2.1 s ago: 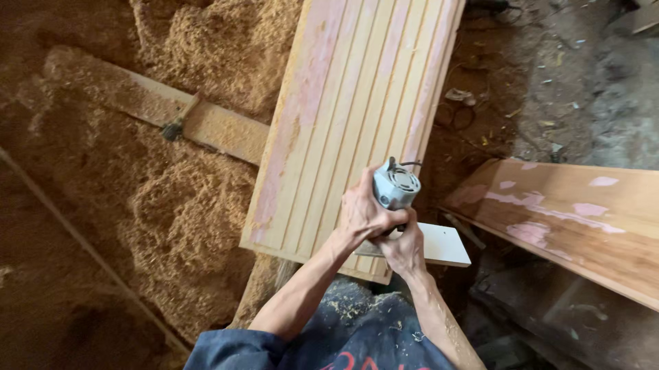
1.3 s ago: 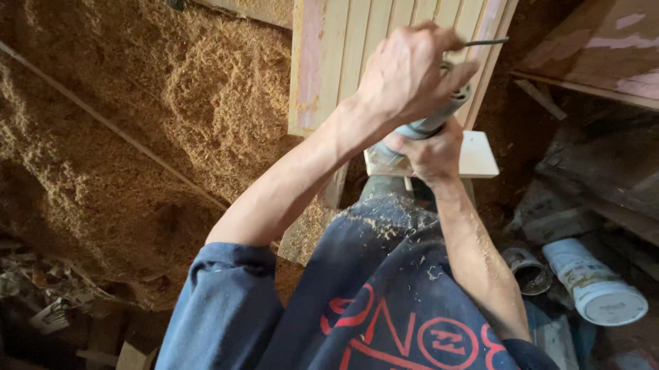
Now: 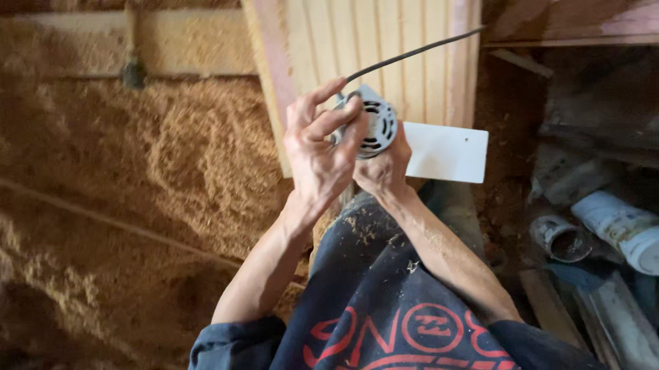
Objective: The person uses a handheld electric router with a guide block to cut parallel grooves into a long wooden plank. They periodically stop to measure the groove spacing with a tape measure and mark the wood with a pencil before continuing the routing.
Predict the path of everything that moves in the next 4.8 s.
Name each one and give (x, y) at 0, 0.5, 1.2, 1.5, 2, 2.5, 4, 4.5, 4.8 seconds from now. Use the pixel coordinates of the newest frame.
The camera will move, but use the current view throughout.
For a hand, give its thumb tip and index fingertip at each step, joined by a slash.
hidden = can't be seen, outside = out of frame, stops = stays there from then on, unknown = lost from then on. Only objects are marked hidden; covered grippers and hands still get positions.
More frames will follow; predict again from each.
grey electric trim router with guide block: (368, 136) (310, 186) (316, 211) (314, 212) (312, 208) (313, 206) (331, 171) (364, 118) (358, 110)
left hand: (362, 121)/(358, 105) (328, 217)/(278, 157) (320, 222)/(296, 192) (316, 222)/(293, 193) (307, 212)/(292, 185) (307, 197)/(294, 182) (329, 189)/(286, 147) unknown
right hand: (343, 137)/(374, 114) (292, 194)/(316, 163) (344, 209)/(337, 169) (352, 200)/(345, 160) (348, 197)/(342, 158) (339, 194)/(343, 156) (356, 200)/(353, 140) (348, 124)/(356, 104) (326, 135)/(350, 99)

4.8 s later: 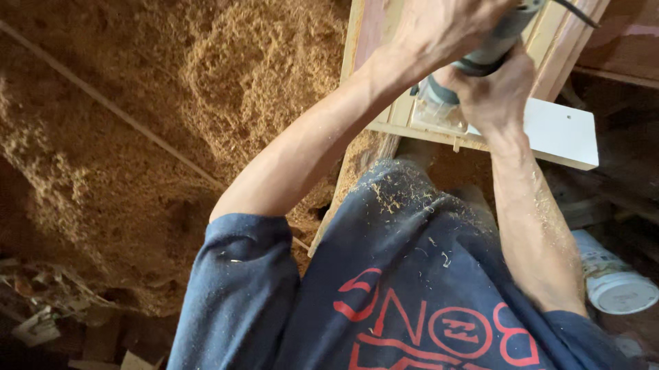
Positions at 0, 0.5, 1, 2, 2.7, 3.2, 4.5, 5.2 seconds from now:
grey electric trim router with guide block: (482, 57) (471, 37) (475, 23) outside outside outside outside outside
left hand: (507, 33)/outside outside outside (373, 124)/(340, 96) (374, 121)/(332, 114) (376, 104)/(333, 121) outside outside
right hand: (442, 71)/(469, 44) (430, 53)/(471, 27) (451, 37)/(474, 18) outside outside outside outside outside

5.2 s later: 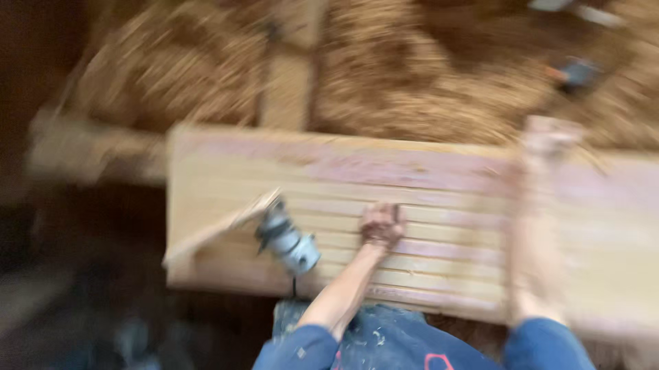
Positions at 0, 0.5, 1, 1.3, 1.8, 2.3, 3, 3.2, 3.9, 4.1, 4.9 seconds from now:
orange and black tape measure: (575, 74) (502, 113) (422, 156) (371, 184) (156, 239) (194, 208) (196, 199) (195, 198) (186, 207) (170, 239) (148, 275)
left hand: (402, 208)/(396, 207) (403, 211)/(394, 205) (407, 214)/(397, 203) (300, 236)/(305, 227) (140, 225)/(160, 224) (172, 191)/(183, 198) (170, 183)/(178, 196) (171, 181)/(178, 195) (170, 191)/(182, 195) (159, 222)/(175, 220) (163, 257)/(166, 257)
right hand: (516, 122)/(514, 136) (495, 64)/(500, 72) unknown

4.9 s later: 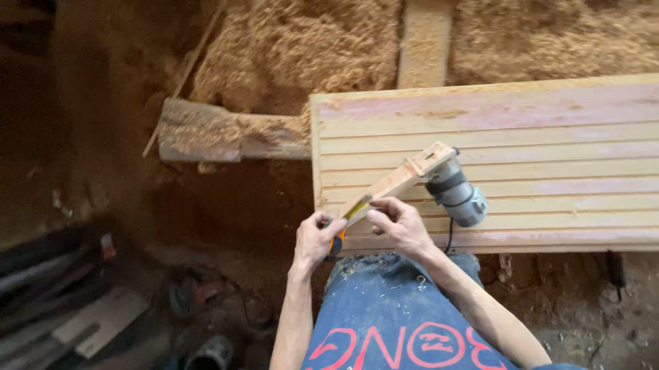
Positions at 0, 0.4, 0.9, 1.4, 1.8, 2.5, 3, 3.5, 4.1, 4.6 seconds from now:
orange and black tape measure: (335, 241) (337, 242) (375, 236) (419, 228) (398, 262) (349, 228) (334, 218) (344, 217) stops
right hand: (372, 214)/(369, 207) (373, 203)/(369, 203) (415, 186)/(410, 182) (432, 193)/(428, 187) (412, 207)/(410, 199) (378, 139)/(378, 133) (340, 139)/(342, 140) (343, 141)/(344, 140) (331, 142)/(331, 140) (332, 142)/(335, 141)

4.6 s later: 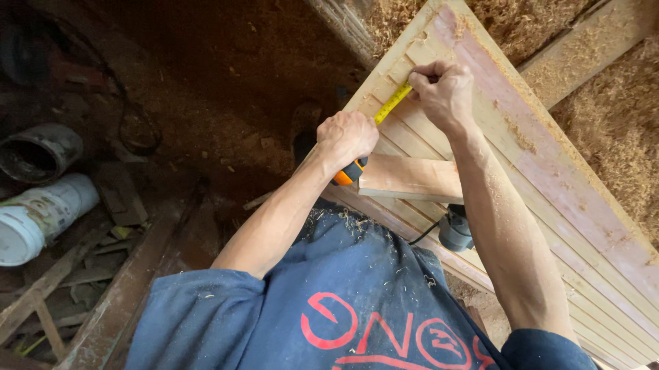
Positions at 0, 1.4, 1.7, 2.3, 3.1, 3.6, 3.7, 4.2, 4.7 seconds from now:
orange and black tape measure: (349, 170) (387, 132) (387, 130) stops
left hand: (366, 128)/(365, 135) (408, 64)/(388, 90) (407, 63)/(390, 86) stops
right hand: (414, 74)/(415, 74) (456, 11)/(457, 8) stops

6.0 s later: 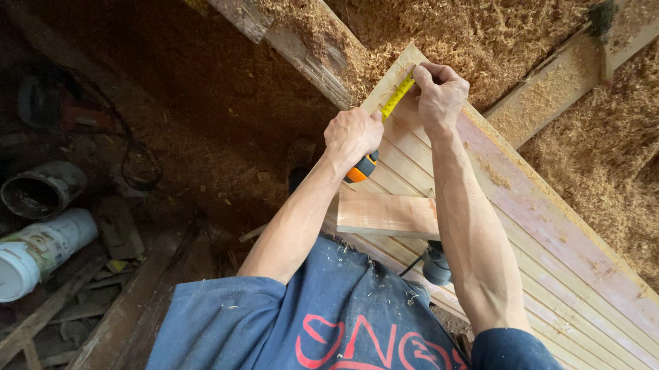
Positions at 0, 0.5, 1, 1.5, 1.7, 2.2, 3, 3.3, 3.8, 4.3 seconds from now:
orange and black tape measure: (360, 168) (360, 166) (357, 166) (379, 212) (422, 266) (483, 307) (519, 314) (522, 314) stops
left hand: (377, 113)/(363, 130) (377, 113)/(364, 131) (378, 111)/(363, 125) (402, 156)/(396, 170) (471, 221)/(454, 226) (530, 311)/(518, 297) (498, 282)/(508, 275) (498, 283)/(510, 276) (562, 272)/(591, 266) (563, 272)/(592, 264)
right hand: (419, 67)/(420, 67) (420, 67)/(420, 66) (419, 67)/(419, 66) (393, 181)/(386, 160) (433, 236)/(430, 213) (513, 305)/(495, 298) (540, 300)/(532, 302) stops

